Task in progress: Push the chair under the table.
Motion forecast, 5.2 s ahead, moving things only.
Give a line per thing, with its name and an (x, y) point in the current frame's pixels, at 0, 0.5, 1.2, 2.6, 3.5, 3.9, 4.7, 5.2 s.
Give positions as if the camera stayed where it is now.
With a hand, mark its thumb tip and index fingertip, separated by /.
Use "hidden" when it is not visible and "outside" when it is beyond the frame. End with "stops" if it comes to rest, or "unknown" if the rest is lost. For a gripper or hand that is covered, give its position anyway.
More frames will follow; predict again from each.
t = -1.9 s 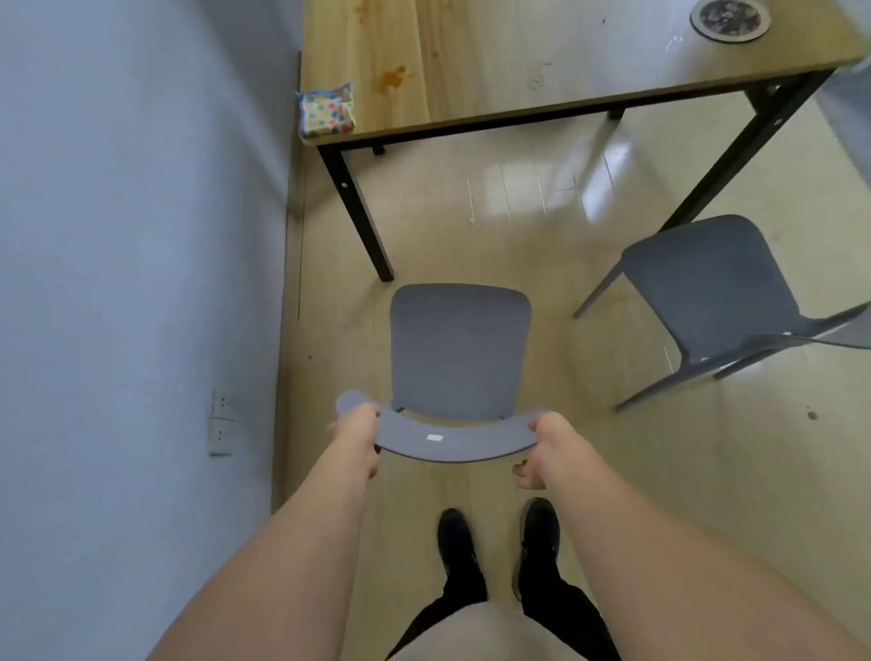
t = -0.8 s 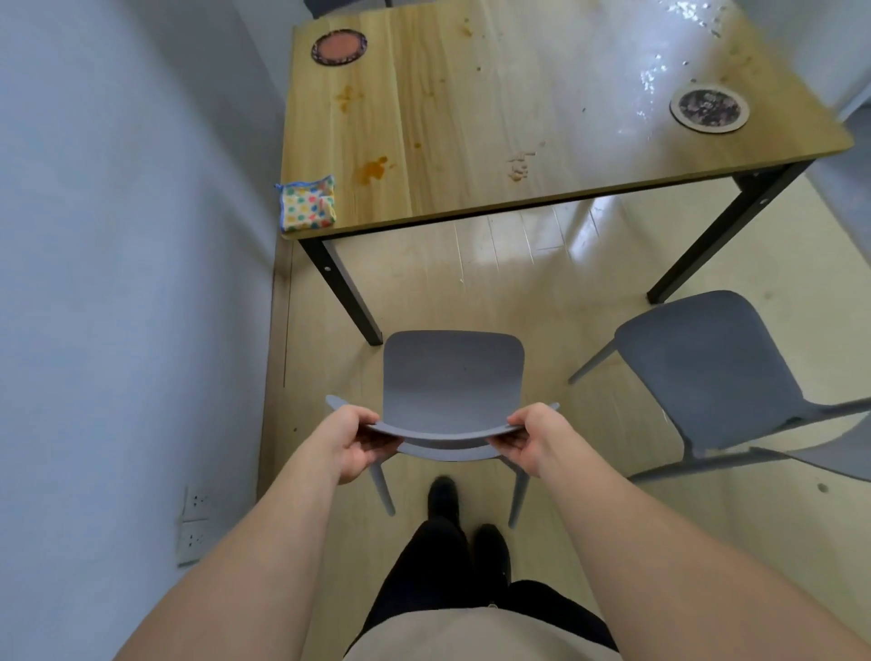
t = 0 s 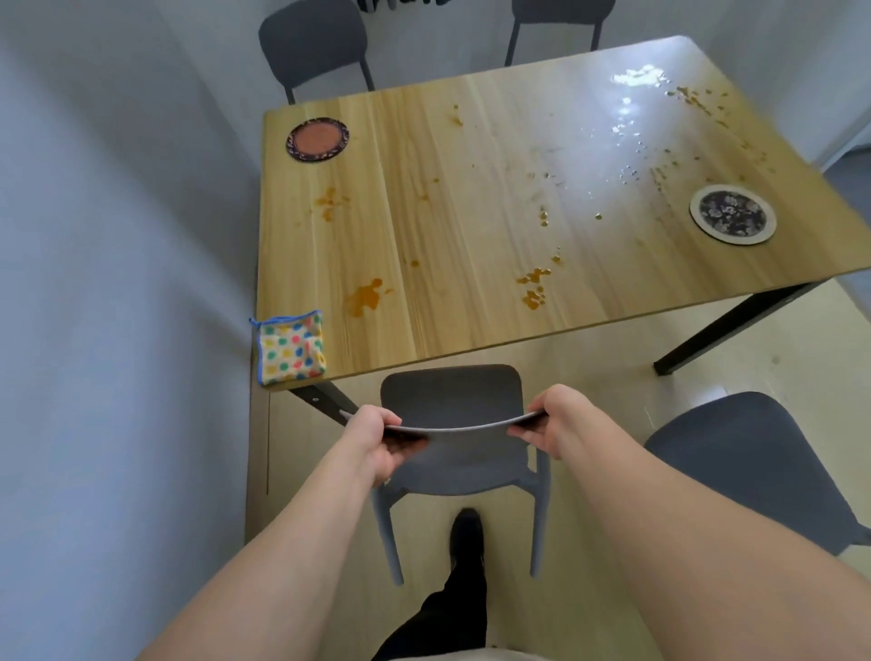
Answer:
gray plastic chair with white sticker: (456, 439) (449, 383) (458, 380) (476, 379) stops
gray plastic chair: (762, 470) (762, 470) (762, 470) (764, 519) (810, 488) (799, 420) (746, 317) (823, 295)
left hand: (402, 428)/(408, 422) (411, 393)/(408, 382) (438, 392)/(441, 402) outside outside outside/(847, 419) (726, 322)/(723, 316) (736, 306)/(696, 320)
right hand: (535, 416)/(524, 414) (511, 367)/(509, 363) (577, 378)/(567, 383) outside outside outside (823, 311)/(802, 311) (869, 300)/(849, 315)

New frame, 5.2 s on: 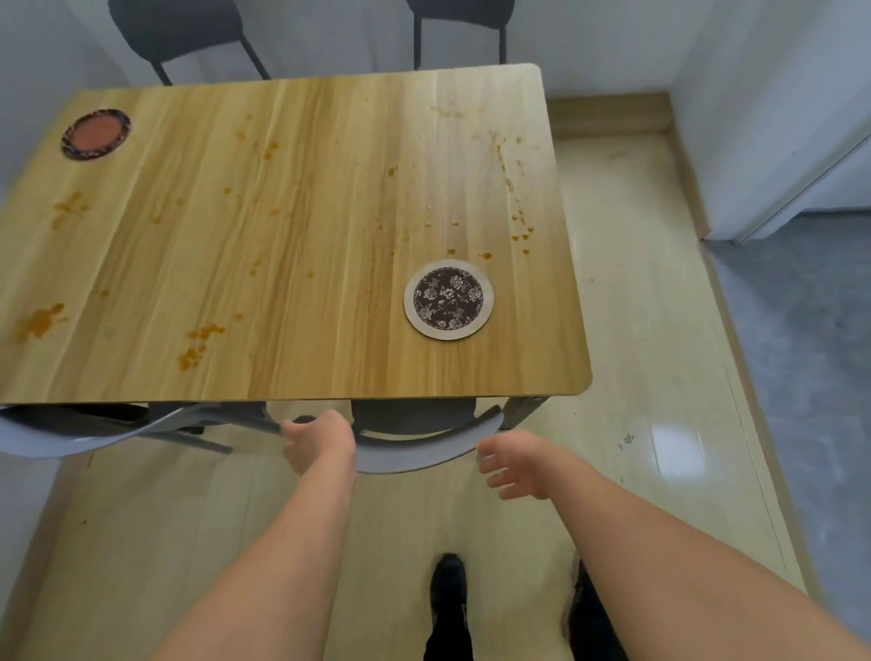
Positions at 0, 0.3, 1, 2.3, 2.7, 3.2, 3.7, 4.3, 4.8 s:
gray plastic chair: (460, 19) (460, 19) (460, 19) (460, 19) (460, 19) (460, 19) (460, 19) outside (446, 13)
left hand: (319, 425)/(292, 428) (504, 338)/(485, 340) (729, 168)/(695, 167) outside outside outside outside outside outside
right hand: (480, 449)/(479, 456) (651, 373)/(644, 381) (798, 208)/(789, 219) outside outside outside outside outside outside

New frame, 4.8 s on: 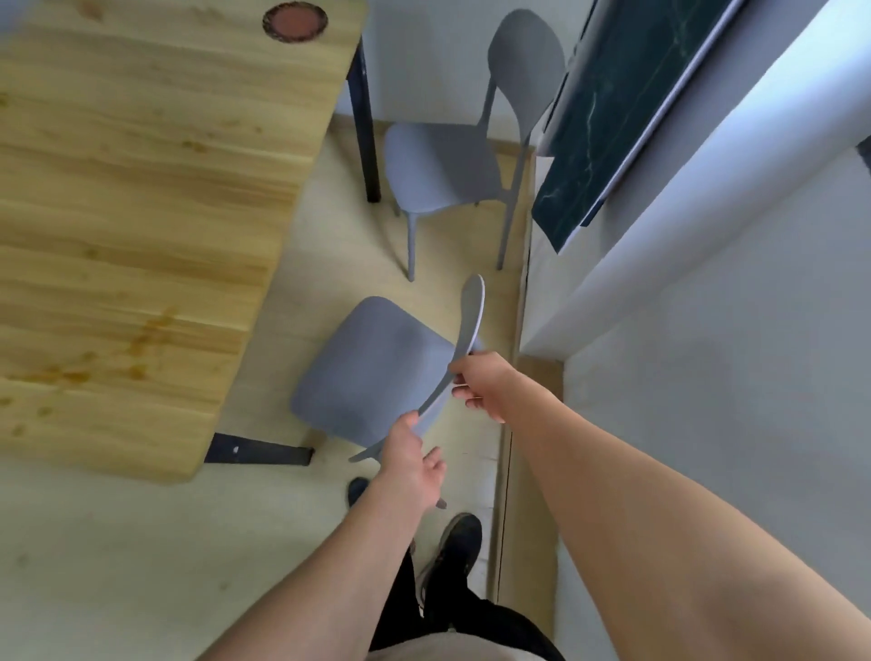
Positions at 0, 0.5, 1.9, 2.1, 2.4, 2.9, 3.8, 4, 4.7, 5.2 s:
gray plastic chair: (401, 375) (346, 349) (291, 358) stops
gray plastic chair: (460, 157) (460, 157) (460, 157) (460, 157) (460, 157) (460, 157) (409, 129) (393, 136) (365, 143) (367, 164)
left hand: (421, 414)/(417, 428) (310, 369)/(310, 360) (335, 172)/(342, 166) unknown
right hand: (453, 370)/(448, 371) (350, 325)/(348, 324) (378, 151)/(376, 154) (401, 108)/(399, 111) (452, 59)/(447, 43) (526, 42)/(548, 40) (438, 14)/(443, 30) (411, 24)/(415, 34) (368, 62)/(365, 64) (361, 52)/(363, 69)

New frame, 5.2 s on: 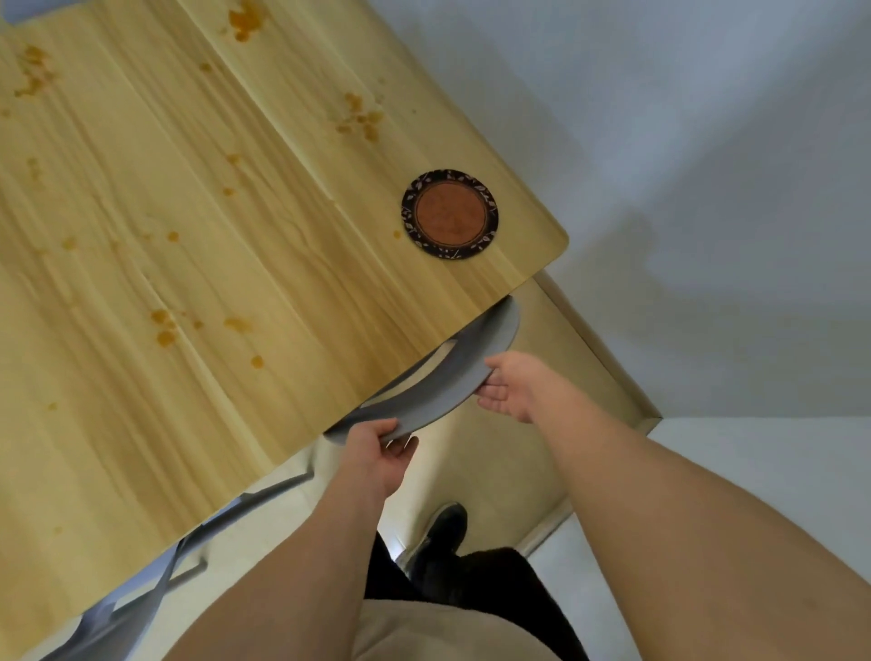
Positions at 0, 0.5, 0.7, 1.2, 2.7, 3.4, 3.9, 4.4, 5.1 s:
gray plastic chair: (433, 382) (409, 383) (408, 381) (397, 386) (440, 359) (438, 365) stops
left hand: (401, 430)/(401, 421) (380, 419)/(377, 418) (397, 438)/(387, 421) (390, 417)/(389, 416) (449, 382)/(442, 377) (452, 390)/(441, 385) (456, 384)/(445, 376) (462, 402)/(450, 394) (464, 401)/(447, 385)
right hand: (485, 364)/(478, 368) (497, 347)/(488, 351) (501, 350)/(490, 350) (498, 350)/(490, 340) (542, 312)/(538, 309) (545, 311)/(536, 309) (549, 310)/(541, 306) (558, 322)/(552, 317) (554, 317)/(546, 311)

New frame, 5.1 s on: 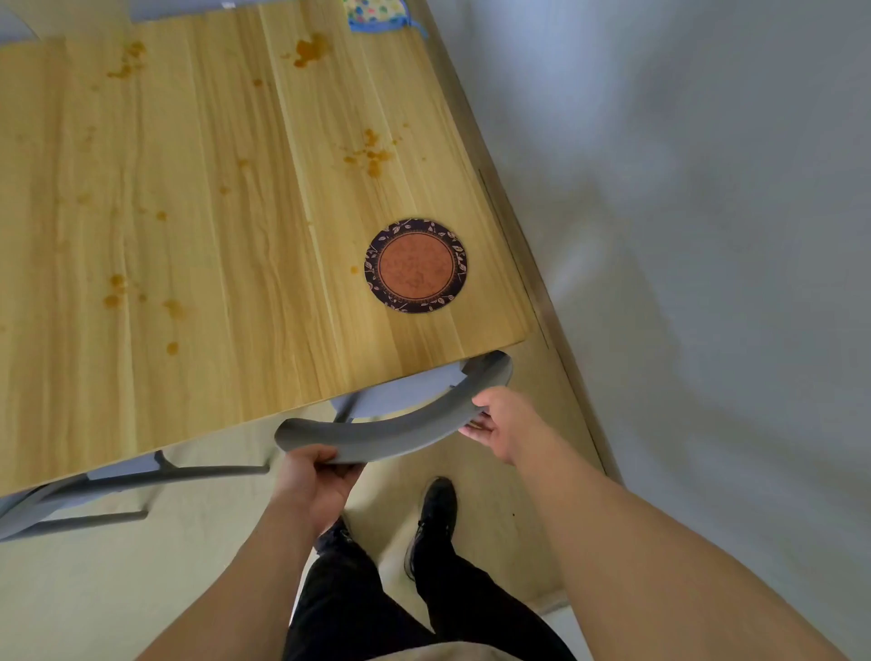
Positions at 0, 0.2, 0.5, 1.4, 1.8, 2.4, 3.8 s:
gray plastic chair: (75, 493) (75, 493) (75, 493) (75, 493) (75, 493) (75, 493) outside
gray plastic chair: (399, 414) (399, 413) (400, 406) (456, 381) stops
left hand: (340, 460)/(340, 436) (340, 455)/(337, 430) (340, 441)/(338, 422) (165, 516)/(188, 502) outside outside outside
right hand: (471, 408)/(471, 397) (467, 402)/(466, 388) (465, 398)/(461, 385) (309, 451)/(318, 467) (65, 552)/(109, 543) outside outside

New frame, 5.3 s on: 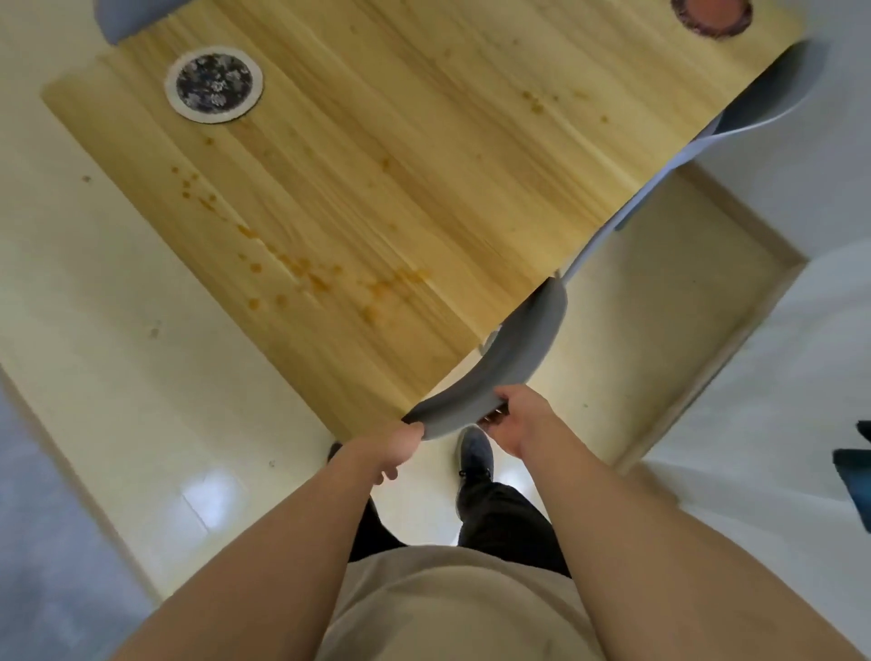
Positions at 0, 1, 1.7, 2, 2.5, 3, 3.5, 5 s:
gray plastic chair: (133, 14) (133, 14) (133, 14) (133, 14) (133, 14) (133, 14) (133, 14) outside
left hand: (418, 429)/(406, 456) (329, 369)/(355, 342) (235, 242)/(280, 229) (210, 160)/(257, 155) (140, 98)/(193, 102) outside outside outside
right hand: (489, 403)/(489, 390) (393, 426)/(436, 413) (258, 301)/(319, 304) (205, 219)/(264, 237) (124, 156)/(182, 181) (68, 10)/(121, 39) outside/(132, 22) (93, 9)/(104, 19)

